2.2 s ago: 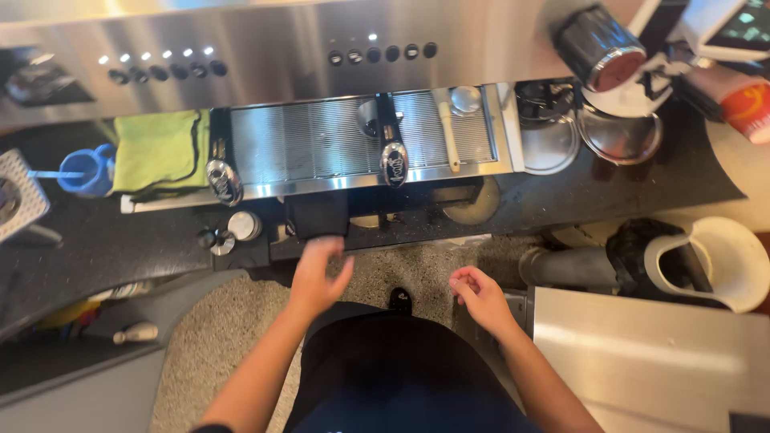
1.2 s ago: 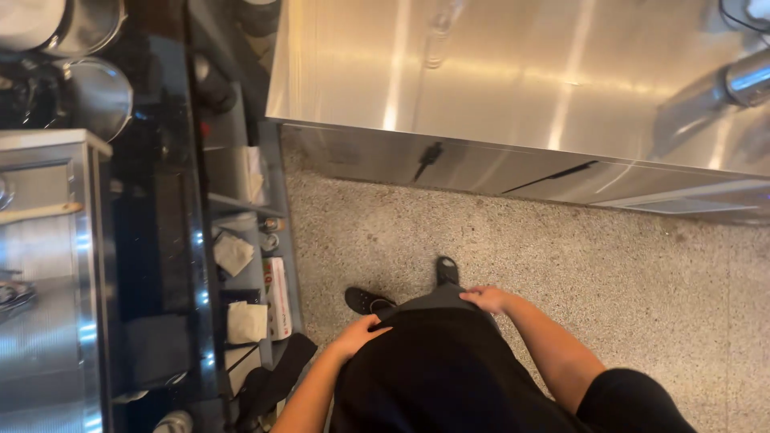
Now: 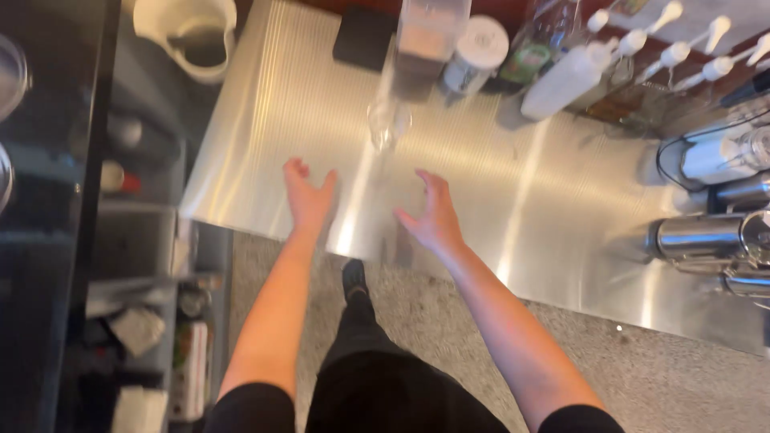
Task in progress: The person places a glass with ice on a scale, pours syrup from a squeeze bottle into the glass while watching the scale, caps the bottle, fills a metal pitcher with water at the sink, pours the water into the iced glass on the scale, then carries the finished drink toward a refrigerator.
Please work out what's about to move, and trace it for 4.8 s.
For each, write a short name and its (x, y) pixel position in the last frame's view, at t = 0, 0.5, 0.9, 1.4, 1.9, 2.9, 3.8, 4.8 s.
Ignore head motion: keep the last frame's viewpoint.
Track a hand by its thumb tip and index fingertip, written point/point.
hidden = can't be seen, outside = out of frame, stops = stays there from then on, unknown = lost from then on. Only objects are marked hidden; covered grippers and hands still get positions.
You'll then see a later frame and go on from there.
black digital scale: (365, 38) (360, 42) (359, 64) (431, 242) (443, 206) (449, 197) stops
clear plastic cup: (387, 123) (378, 179) (459, 269) (447, 182) (509, 231) (506, 223) (471, 191) (471, 191)
left hand: (334, 174)/(298, 159) (387, 78)/(339, 32) (381, 95)/(332, 45) (425, 287)/(415, 209) (459, 249)/(409, 199) (521, 245)/(494, 203) (435, 256)/(394, 228) (375, 250)/(317, 250)
right hand: (398, 211)/(420, 171) (370, 195)/(390, 152) (461, 283)/(497, 259) (431, 192)/(457, 153) (493, 236)/(526, 205) (541, 344)/(551, 329) (467, 254)/(479, 220) (486, 235)/(502, 224)

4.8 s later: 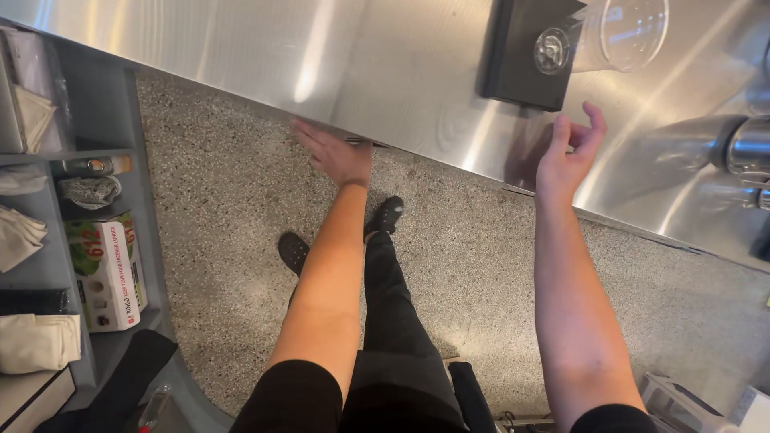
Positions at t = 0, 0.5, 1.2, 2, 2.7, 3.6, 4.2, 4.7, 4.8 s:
stainless steel fridge door: hidden hidden (188, 182) (168, 201) (165, 183) (172, 180) (162, 178) (193, 151) (205, 138)
squeeze bottle of dark syrup: hidden hidden hidden hidden hidden hidden (256, 122) (318, 156) (347, 171)
left hand: (375, 131)/(287, 125) (367, 134)/(294, 122) (229, 269)/(221, 261) (170, 269)/(146, 240) (170, 270)/(142, 240) (179, 268)/(149, 239) (183, 274)/(158, 251) (305, 222)/(258, 193) (332, 193)/(276, 172)
right hand: (552, 120)/(580, 104) (557, 110)/(565, 102) (480, 190)/(493, 183) (252, 77)/(257, 52) (239, 61)/(243, 48) (254, 56)/(259, 52) (262, 139)/(250, 106) unknown

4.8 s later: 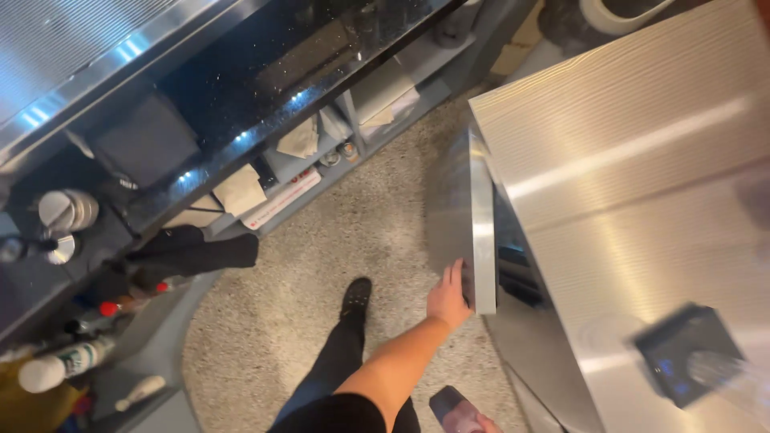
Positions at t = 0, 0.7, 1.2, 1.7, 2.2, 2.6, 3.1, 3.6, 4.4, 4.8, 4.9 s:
clear plastic cup: (731, 375) (731, 375) (731, 375) (733, 383) (679, 348) (669, 345) (675, 351) stops
stainless steel fridge door: (467, 216) (532, 318) hidden hidden hidden hidden hidden hidden hidden hidden hidden
squeeze bottle of dark syrup: (503, 303) outside outside outside outside outside outside outside outside outside outside
left hand: (474, 302)/(460, 259) outside outside outside outside outside outside outside stops

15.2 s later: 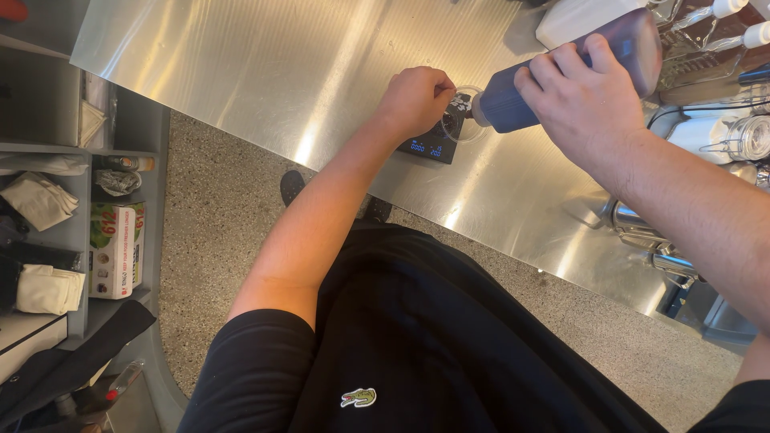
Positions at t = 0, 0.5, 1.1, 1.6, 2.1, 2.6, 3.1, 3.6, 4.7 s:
clear plastic cup: (462, 114) (462, 114) (465, 114) (464, 112) (465, 112) (471, 110) (467, 110) (468, 111) (482, 111)
squeeze bottle of dark syrup: (565, 76) (565, 76) (574, 85) (575, 89) (572, 86) (577, 110) (576, 97) (580, 86) (559, 138)
left hand: (450, 91)/(449, 92) (451, 92)/(450, 92) (459, 89)/(458, 89) (460, 90)/(458, 92) (458, 92)/(457, 92) (467, 89)/(471, 79) (456, 86)/(464, 81) (455, 82)/(464, 79) (486, 81)/(498, 72)
right hand: (554, 100)/(532, 69) (551, 95)/(539, 83) (568, 104)/(544, 69) (568, 105)/(549, 74) (564, 104)/(545, 75) (576, 134)/(557, 90) (569, 108)/(560, 84) (568, 100)/(556, 81) (554, 158)/(574, 129)

